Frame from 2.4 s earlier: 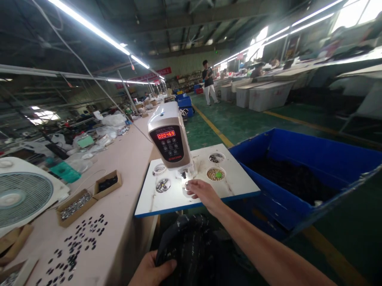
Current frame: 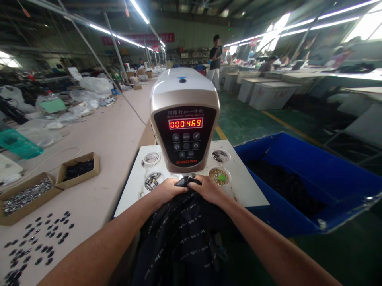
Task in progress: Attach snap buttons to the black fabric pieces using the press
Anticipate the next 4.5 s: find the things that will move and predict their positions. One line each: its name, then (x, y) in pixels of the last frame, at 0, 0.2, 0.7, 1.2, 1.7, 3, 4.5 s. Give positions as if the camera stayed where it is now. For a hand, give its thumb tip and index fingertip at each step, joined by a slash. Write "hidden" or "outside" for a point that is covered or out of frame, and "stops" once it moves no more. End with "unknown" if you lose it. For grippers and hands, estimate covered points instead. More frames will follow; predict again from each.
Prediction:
black printed fabric piece: (184, 234) (182, 232) (184, 230) (184, 229) (185, 230) (185, 230) (186, 220)
left hand: (189, 191)/(189, 190) (188, 187)/(188, 185) (187, 183)/(188, 180) (188, 184)/(188, 182) (188, 184)/(188, 183) (183, 184)/(181, 185) (181, 181)/(178, 186)
right hand: (190, 184)/(193, 188) (189, 180)/(192, 185) (188, 178)/(188, 179) (189, 178)/(188, 180) (189, 181)/(188, 183) (190, 181)/(188, 179) (192, 181)/(189, 174)

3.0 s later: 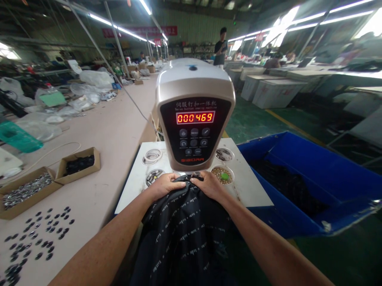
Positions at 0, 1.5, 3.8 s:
black printed fabric piece: (186, 229) (188, 219) hidden

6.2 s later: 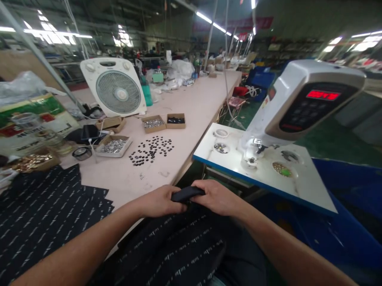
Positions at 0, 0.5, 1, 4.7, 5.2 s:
black printed fabric piece: (176, 242) (173, 248) (177, 227) hidden hidden
left hand: (184, 210)/(186, 207) (179, 222)/(179, 217) (176, 225)/(170, 222) unknown
right hand: (193, 197)/(193, 199) (188, 207)/(188, 202) (186, 213)/(177, 197) (163, 162)/(162, 165) (164, 166)/(162, 168)

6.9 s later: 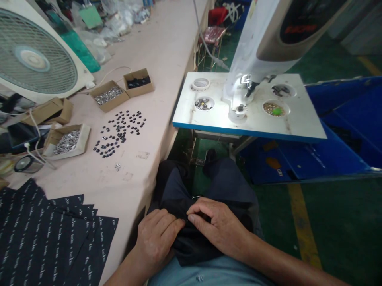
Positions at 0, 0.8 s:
right hand: (191, 216)/(189, 221) (186, 247)/(183, 223)

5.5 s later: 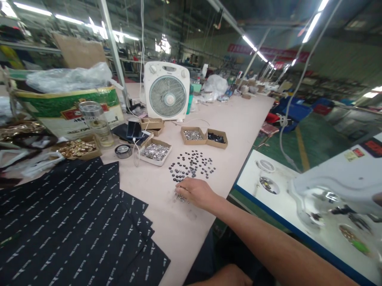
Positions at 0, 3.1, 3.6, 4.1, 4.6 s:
right hand: (178, 190)/(179, 194) (344, 222)/(347, 222) (346, 220)/(349, 219) (364, 241)/(345, 232) (355, 271)/(346, 268)

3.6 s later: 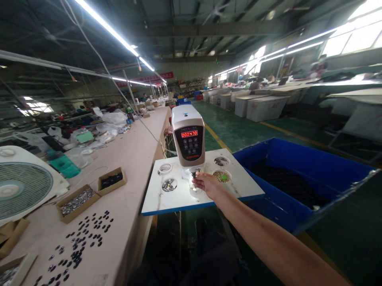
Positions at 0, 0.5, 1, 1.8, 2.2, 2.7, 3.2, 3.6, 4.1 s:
black printed fabric piece: hidden (209, 252) (205, 246) (205, 217) (205, 213) (205, 212) (204, 211) (204, 210) (203, 208)
right hand: (195, 177)/(197, 175) (196, 189)/(194, 188) (201, 214)/(202, 215) (198, 185)/(199, 186) (197, 181)/(196, 181) unknown

